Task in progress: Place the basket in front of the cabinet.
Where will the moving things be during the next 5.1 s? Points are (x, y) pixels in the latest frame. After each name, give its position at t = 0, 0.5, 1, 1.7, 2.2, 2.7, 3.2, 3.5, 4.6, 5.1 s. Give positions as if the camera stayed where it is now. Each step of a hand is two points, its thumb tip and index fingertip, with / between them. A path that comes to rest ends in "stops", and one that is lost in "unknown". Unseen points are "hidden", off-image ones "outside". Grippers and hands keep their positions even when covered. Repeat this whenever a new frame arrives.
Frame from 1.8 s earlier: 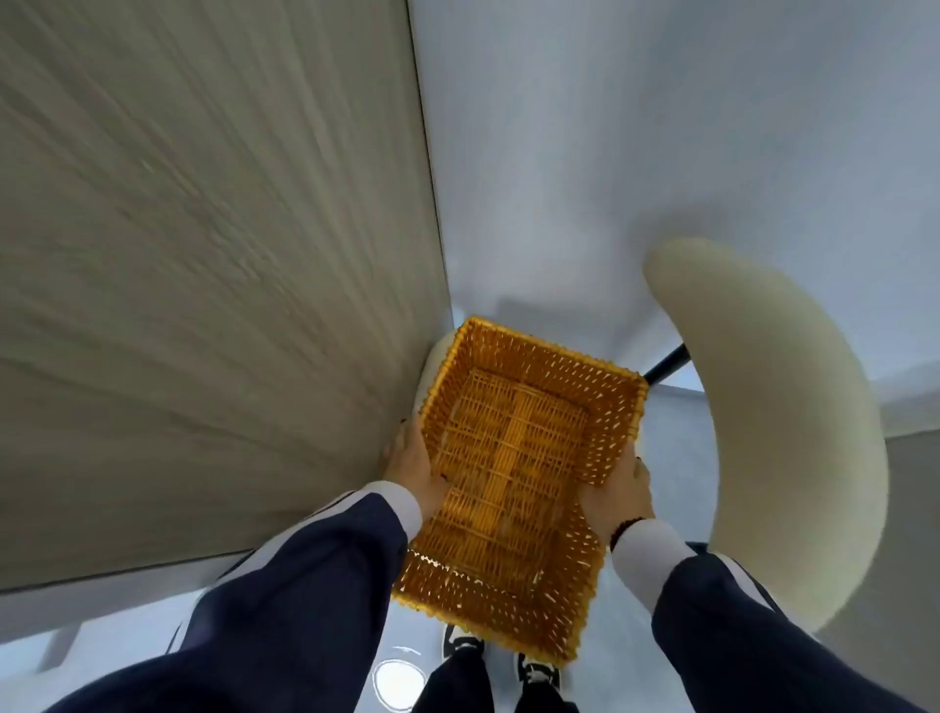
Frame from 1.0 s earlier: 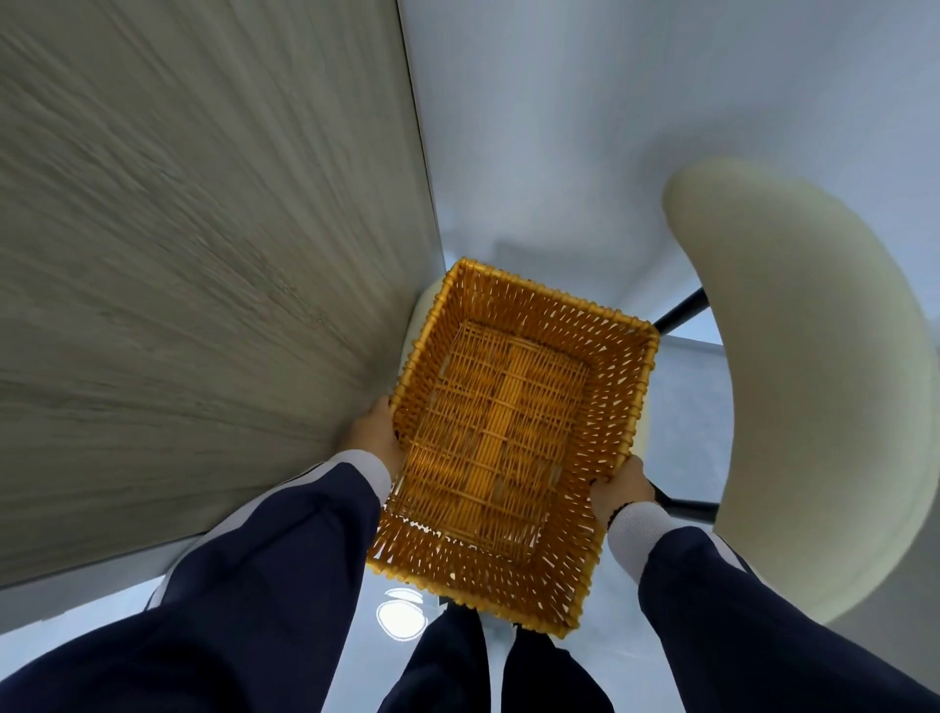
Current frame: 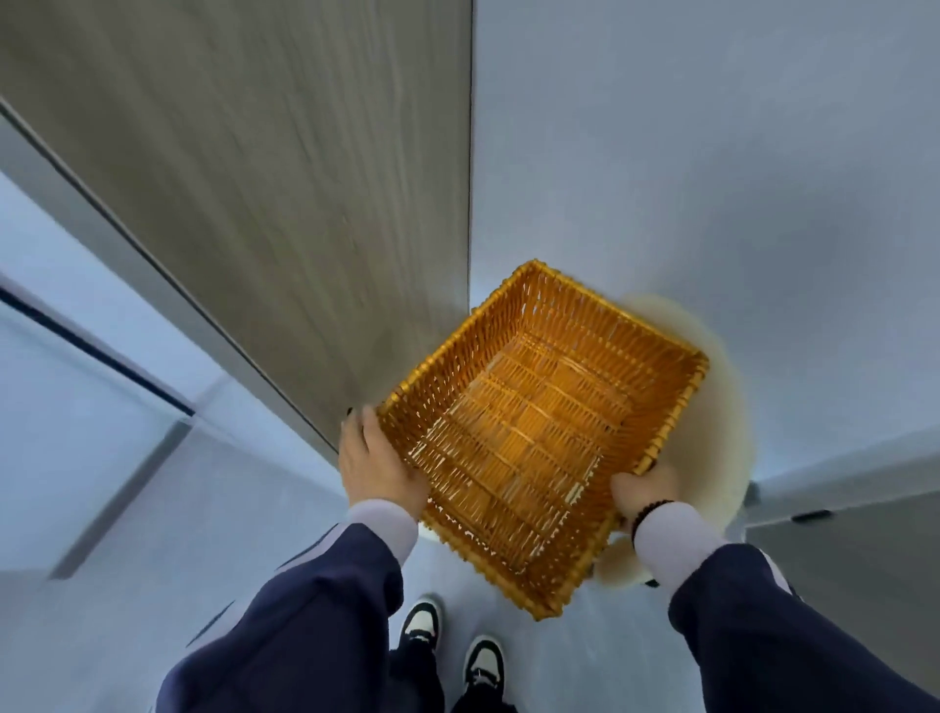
orange wicker basket: (535, 434) (470, 513) outside outside outside outside outside outside outside outside
left hand: (411, 470)/(361, 411) (372, 591)/(297, 562) outside outside outside outside outside outside outside outside
right hand: (624, 490)/(625, 482) (559, 578)/(561, 578) outside outside outside outside outside outside outside outside

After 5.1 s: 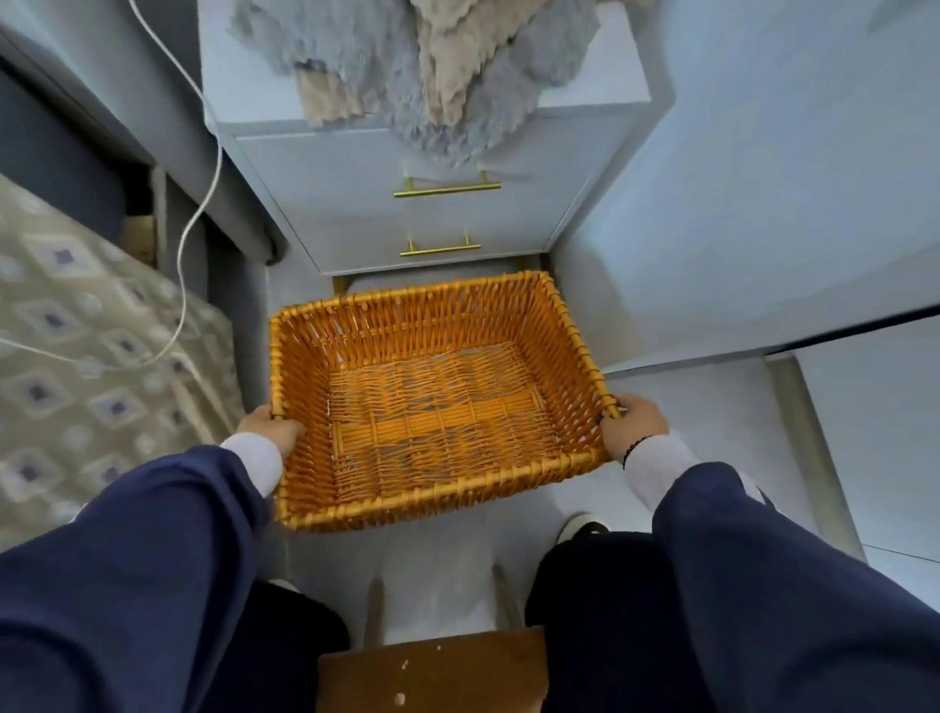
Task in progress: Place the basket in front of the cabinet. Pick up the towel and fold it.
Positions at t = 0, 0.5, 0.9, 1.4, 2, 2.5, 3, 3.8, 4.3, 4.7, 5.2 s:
orange wicker basket: (436, 404) (441, 393) (447, 388) (447, 394) (460, 412) stops
left hand: (300, 434)/(295, 421) (334, 410)/(330, 399) (343, 405)/(341, 390) (355, 406)/(347, 402) (428, 297)/(414, 281) (479, 267)/(445, 204) (460, 263)/(419, 180) (425, 177)/(409, 42) (415, 182)/(394, 96) (394, 216)/(374, 150) (390, 192)/(376, 129)
right hand: (610, 419)/(599, 414) (572, 414)/(566, 422) (571, 408)/(569, 413) (561, 417)/(564, 425) (526, 323)/(523, 309) (554, 298)/(543, 274) (599, 256)/(582, 225) (582, 201)/(554, 171) (541, 145)/(527, 130) (460, 243)/(462, 223) (494, 172)/(490, 173)

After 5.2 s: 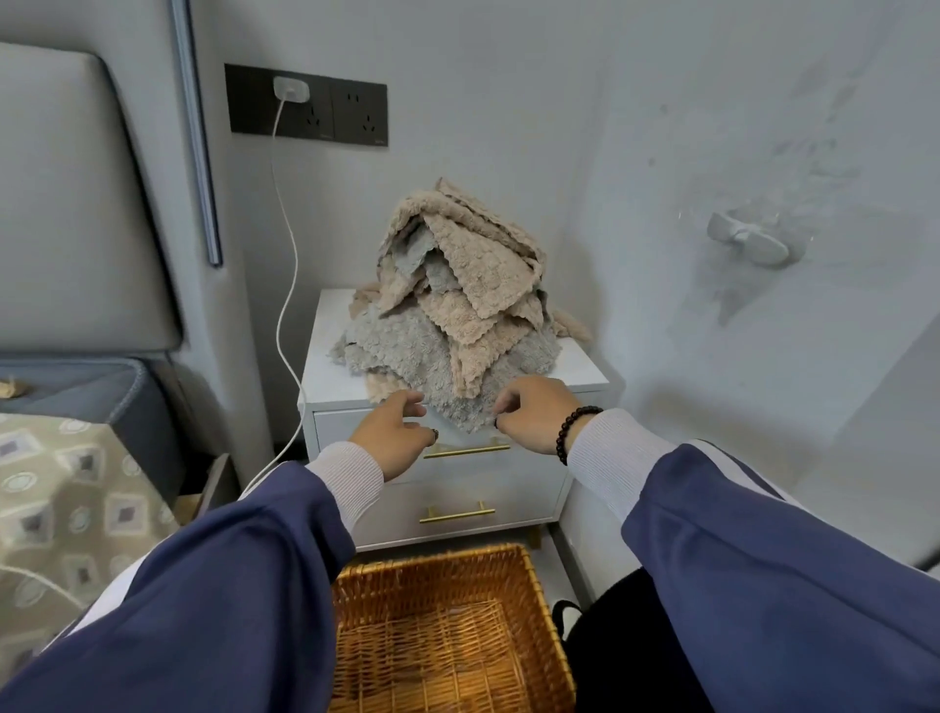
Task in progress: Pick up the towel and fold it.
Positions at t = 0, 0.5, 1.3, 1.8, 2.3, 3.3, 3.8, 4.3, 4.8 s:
beige textured towel: (482, 253) (482, 253) (476, 228) (536, 163) (479, 376) (423, 358) (433, 358) (467, 412) (440, 375)
pile of beige and gray towels: (452, 312) (452, 312) (452, 312) (452, 312) (452, 312) (444, 265) stops
left hand: (432, 432)/(423, 395) (442, 346)/(447, 319) (418, 311)/(420, 289) (505, 322)/(447, 264) (463, 356)/(474, 342) (375, 319)/(376, 326) (416, 314)/(413, 318) (432, 392)/(421, 382) (370, 348)/(368, 345)
right hand: (510, 410)/(505, 416) (524, 271)/(516, 273) (525, 161)/(518, 170) outside/(576, 2) (513, 267)/(503, 267) (446, 333)/(454, 288) (477, 314)/(457, 270) (527, 343)/(506, 329) (537, 338)/(546, 331)

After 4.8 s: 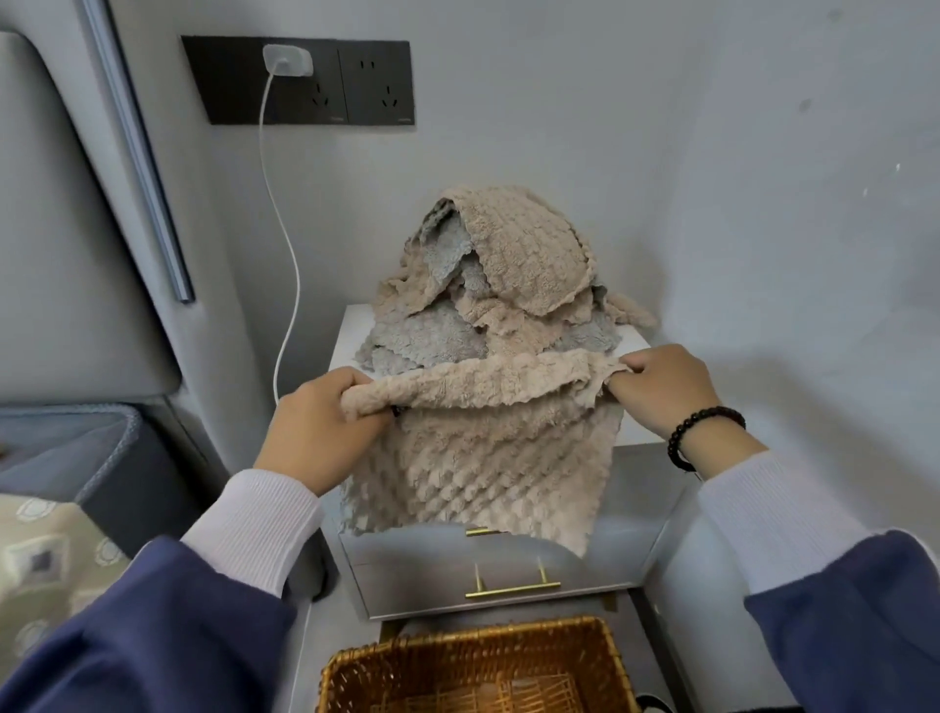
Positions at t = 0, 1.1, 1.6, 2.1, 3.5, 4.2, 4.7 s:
beige textured towel: (485, 441) (482, 406) (483, 423) (483, 436) (473, 429) (470, 430) (487, 436)
left hand: (386, 408)/(383, 404) (364, 301)/(382, 336) (385, 387)/(369, 359) (386, 436)/(363, 391) (373, 398)/(369, 408) (363, 423)/(355, 379) (377, 432)/(377, 395)
right hand: (627, 386)/(645, 383) (582, 317)/(574, 332) (590, 401)/(568, 371) (595, 432)/(579, 405) (576, 377)/(569, 377) (561, 403)/(590, 401) (585, 408)/(598, 399)

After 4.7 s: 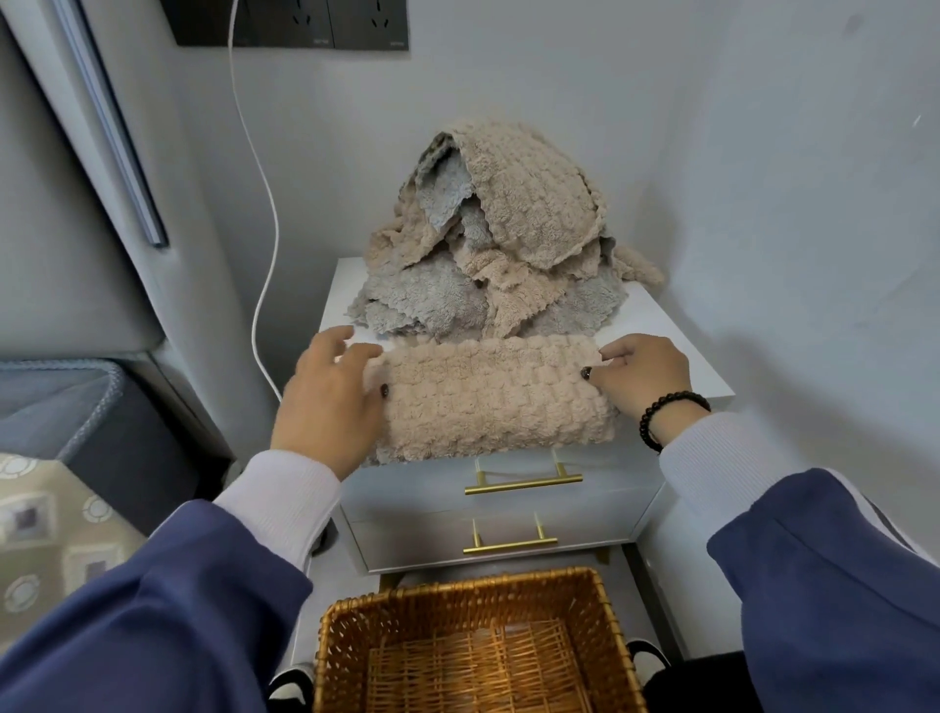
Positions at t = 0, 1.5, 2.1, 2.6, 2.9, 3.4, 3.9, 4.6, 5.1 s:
beige textured towel: (488, 394) (491, 393) (539, 436) (511, 443) (512, 414) (519, 369) (507, 406) (488, 414) (506, 384)
left hand: (373, 389)/(373, 351) (395, 376)/(385, 365) (374, 359)/(396, 394) (392, 379)/(381, 400) (402, 349)/(395, 386) (364, 287)/(378, 310) (430, 324)/(439, 346) (490, 360)/(482, 338) (453, 332)/(456, 329)
right hand: (591, 367)/(604, 357) (598, 382)/(594, 362) (668, 355)/(672, 353) (602, 386)/(634, 365) (610, 352)/(645, 343) (628, 360)/(626, 342) (561, 356)/(580, 349) (509, 393)/(480, 345) (529, 401)/(531, 364)

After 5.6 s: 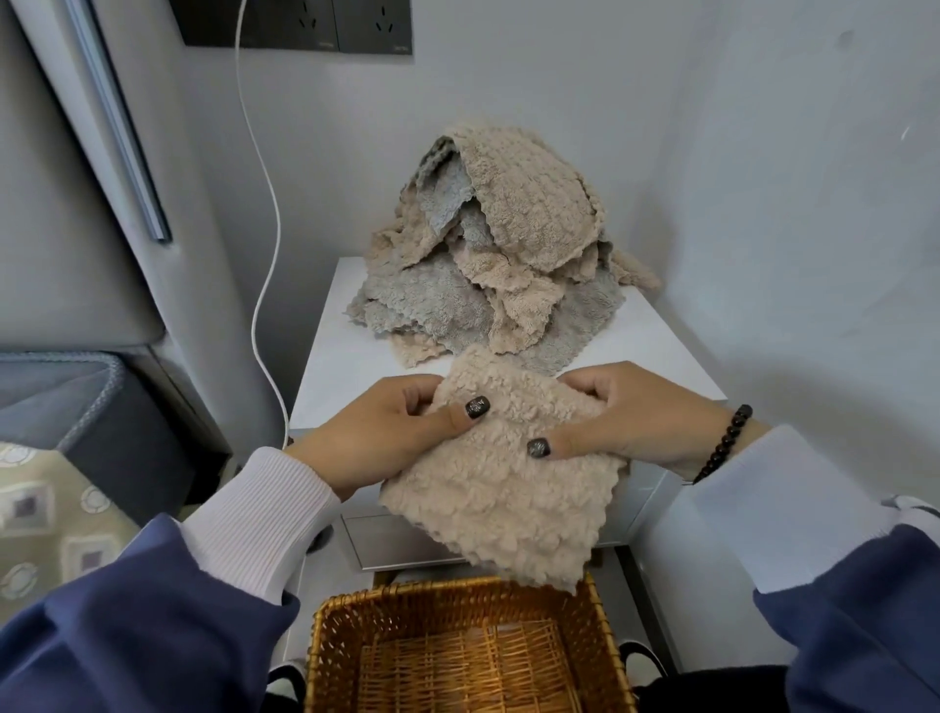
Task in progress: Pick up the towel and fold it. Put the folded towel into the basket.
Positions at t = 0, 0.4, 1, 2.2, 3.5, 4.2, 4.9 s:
beige textured towel: (507, 468) (492, 402) (534, 398) (553, 477) (534, 631) (546, 639) (578, 652)
left hand: (483, 405)/(487, 410) (443, 345)/(463, 343) (466, 405)/(484, 351) (521, 514)/(496, 440) (495, 652)/(492, 622) (535, 630)/(530, 617) (564, 597)/(571, 617)
right hand: (524, 453)/(524, 404) (535, 398)/(492, 385) (591, 399)/(538, 361) (582, 519)/(562, 419) (559, 672)/(559, 662) (544, 665)/(545, 674) (565, 690)/(551, 692)

